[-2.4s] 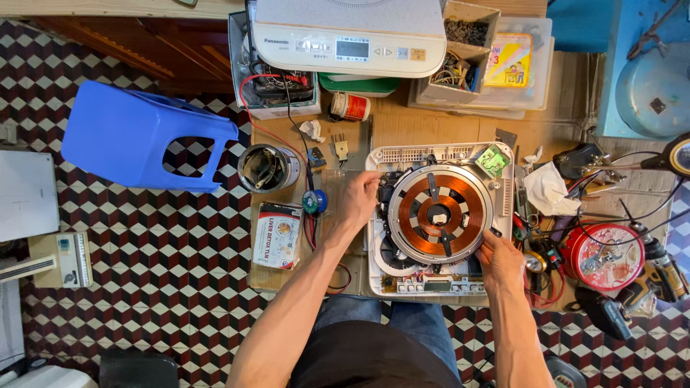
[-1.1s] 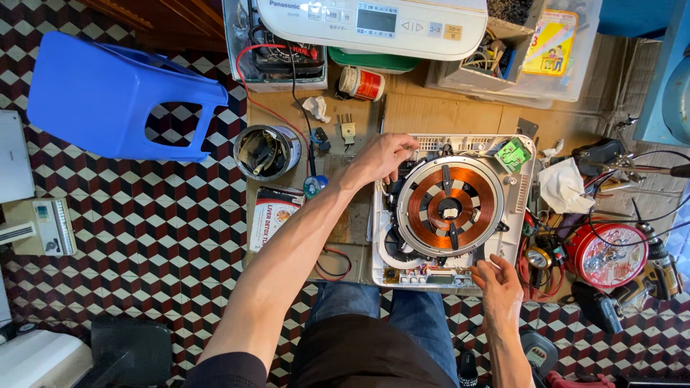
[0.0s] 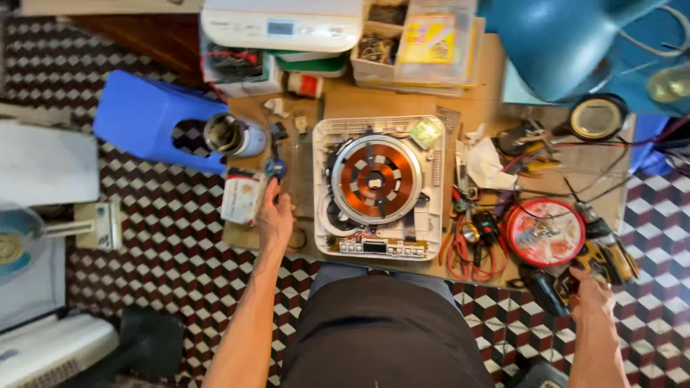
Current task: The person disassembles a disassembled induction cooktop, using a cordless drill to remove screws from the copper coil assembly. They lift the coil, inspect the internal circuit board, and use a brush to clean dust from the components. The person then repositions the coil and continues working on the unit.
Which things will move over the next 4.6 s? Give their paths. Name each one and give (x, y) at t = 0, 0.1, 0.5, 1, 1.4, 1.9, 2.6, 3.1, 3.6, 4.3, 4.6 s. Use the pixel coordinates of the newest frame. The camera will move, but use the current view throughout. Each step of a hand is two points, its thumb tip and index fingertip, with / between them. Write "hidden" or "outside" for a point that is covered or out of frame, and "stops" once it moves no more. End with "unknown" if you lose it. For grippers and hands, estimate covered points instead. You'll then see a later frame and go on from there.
yellow and black cordless drill: (596, 262) (595, 254) (623, 290) (544, 311) (356, 176) (355, 164) (351, 155) (353, 151) (358, 149) (372, 153) (375, 153)
left hand: (283, 198)/(272, 182) (281, 211)/(269, 196) (292, 215)/(284, 202) (304, 162)/(307, 155) (329, 149)/(340, 142) (335, 163)/(348, 148) (337, 158)/(348, 149) (319, 129)/(318, 122) (335, 133)/(343, 136) (330, 129)/(342, 133) (328, 128)/(340, 132)
right hand: (567, 262)/(574, 267) (565, 254)/(575, 257) (568, 266)/(576, 265) (493, 269)/(515, 252) (303, 166)/(327, 163) (305, 154)/(329, 157) (300, 147)/(325, 143) (302, 148)/(319, 138) (309, 150)/(325, 139) (333, 155)/(349, 148) (335, 157)/(354, 150)

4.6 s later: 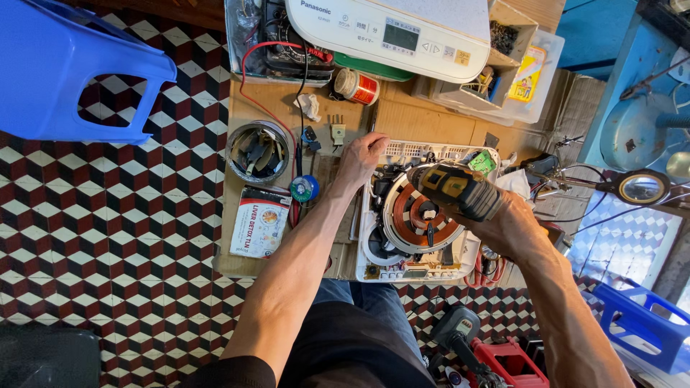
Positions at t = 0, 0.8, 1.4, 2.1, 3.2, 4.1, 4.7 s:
yellow and black cordless drill: (460, 194) (461, 192) (468, 200) (452, 208) (457, 208) (456, 207) (495, 271)
left hand: (385, 140)/(387, 140) (385, 139)/(387, 139) (384, 139)/(384, 139) (382, 142)/(383, 143) (384, 161)/(386, 157) (385, 164)/(387, 163) (386, 164)/(382, 161)
right hand: (449, 213)/(457, 199) (451, 212)/(461, 190) (428, 208)/(433, 197) (422, 211)/(426, 211) (425, 207)/(429, 206) (424, 209)/(429, 205) (464, 265)/(467, 246)

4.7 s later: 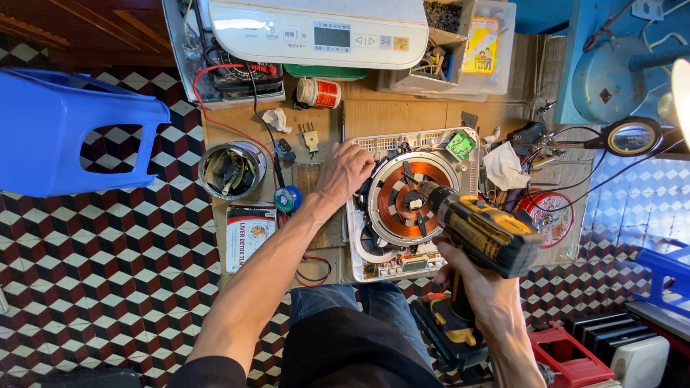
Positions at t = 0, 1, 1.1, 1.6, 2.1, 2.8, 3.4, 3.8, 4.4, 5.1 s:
yellow and black cordless drill: (478, 248) (512, 310) (523, 315) (603, 356) (623, 323) (619, 305) (615, 303) (594, 249) (575, 215) (567, 222)
left hand: (371, 165)/(366, 164) (365, 157)/(360, 156) (367, 159)/(363, 156) (543, 248)/(535, 243) (492, 249)/(484, 246) (493, 226)/(486, 223) (480, 222)/(472, 213) (488, 255)/(476, 248) (457, 271)/(445, 264) (366, 154)/(368, 150)
right hand: (443, 247)/(447, 227) (488, 306)/(480, 292) (493, 309)/(484, 294) (605, 346)/(607, 328) (625, 317)/(620, 301) (623, 304)/(615, 289) (621, 304)/(616, 287) (609, 253)/(595, 239) (566, 222)/(563, 218) (500, 262)/(491, 252)

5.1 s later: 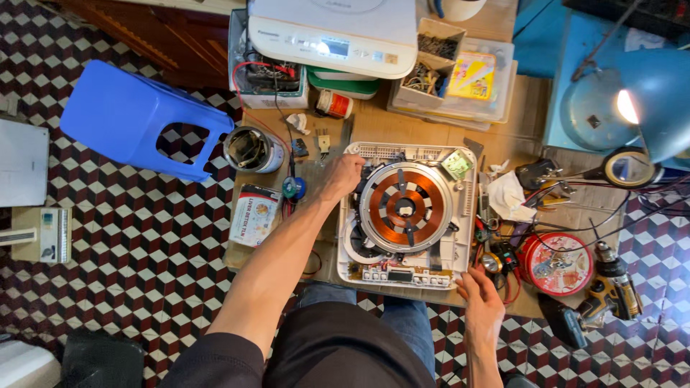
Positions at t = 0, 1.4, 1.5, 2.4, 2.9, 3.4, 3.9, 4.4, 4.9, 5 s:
round copper induction coil assembly: (406, 207) (396, 206) (393, 205) (393, 203) (403, 205) (425, 196) (424, 195) (417, 198) (405, 204) (403, 206)
left hand: (359, 163)/(362, 162) (352, 209)/(347, 205) (351, 209)/(347, 205) (354, 208)/(345, 201) (366, 200)/(357, 200) (422, 242)/(385, 207) (441, 231)/(415, 201) (436, 231)/(403, 208) (428, 238)/(393, 217) (426, 240)/(392, 220)
right hand: (469, 277)/(467, 270) (444, 194)/(444, 196) (442, 195)/(442, 197) (445, 204)/(443, 195) (460, 215)/(454, 203) (469, 221)/(456, 212) (470, 225)/(456, 222) (447, 231)/(437, 222) (423, 232)/(414, 224) (420, 235)/(412, 226)

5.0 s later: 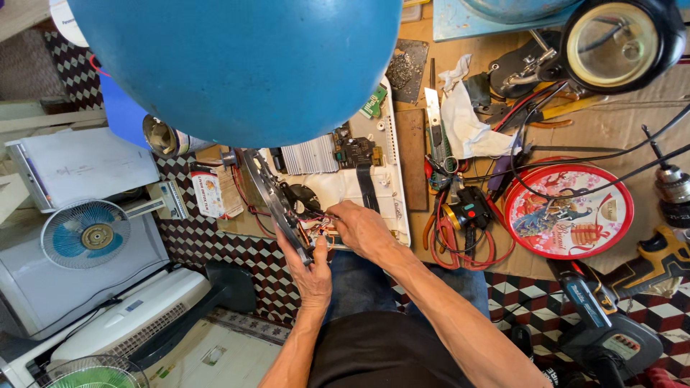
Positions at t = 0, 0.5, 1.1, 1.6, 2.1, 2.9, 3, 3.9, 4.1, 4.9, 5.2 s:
round copper induction coil assembly: (276, 205) (275, 204) (270, 202) (255, 206) (249, 204) (221, 219) (220, 217) (200, 233) (193, 240) (191, 242) (198, 248)
left hand: (321, 238)/(275, 219) (320, 242)/(274, 221) (308, 243)/(265, 224) (283, 252)/(277, 240) (274, 257)/(275, 242) (227, 256)/(236, 237) (225, 251)/(233, 233) (199, 268)/(207, 243) (189, 278)/(197, 249) (190, 279)/(196, 251) (191, 268)/(196, 246)
right hand: (338, 222)/(330, 211) (335, 219)/(332, 218) (319, 230)/(321, 227) (325, 245)/(315, 236) (346, 233)/(343, 225) (348, 236)/(350, 225) (349, 241)/(349, 230) (351, 259)/(345, 242) (351, 259)/(346, 241) (341, 257)/(337, 238) (337, 251)/(334, 230)

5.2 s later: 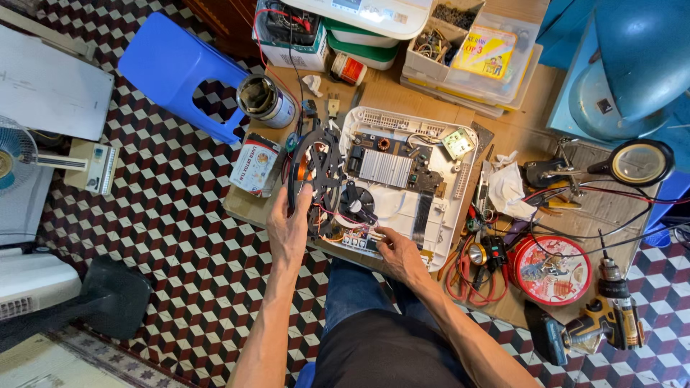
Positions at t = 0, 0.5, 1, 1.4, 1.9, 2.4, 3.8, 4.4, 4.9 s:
round copper induction coil assembly: (314, 179) (308, 171) (288, 176) (289, 183) (288, 185) (290, 187) (292, 182) (292, 177) (297, 175)
left hand: (307, 190)/(300, 179) (295, 188)/(294, 182) (256, 184)/(266, 184) (254, 189)/(266, 187) (253, 191)/(267, 190) (257, 190)/(269, 194) (259, 188)/(268, 199) (253, 181)/(266, 187) (267, 186)/(273, 193)
right hand: (380, 242)/(377, 227) (368, 225)/(367, 214) (364, 225)/(364, 213) (366, 225)/(366, 214) (383, 235)/(384, 225) (376, 231)/(379, 223) (385, 195)/(387, 182) (381, 211)/(383, 196) (375, 210)/(380, 199)

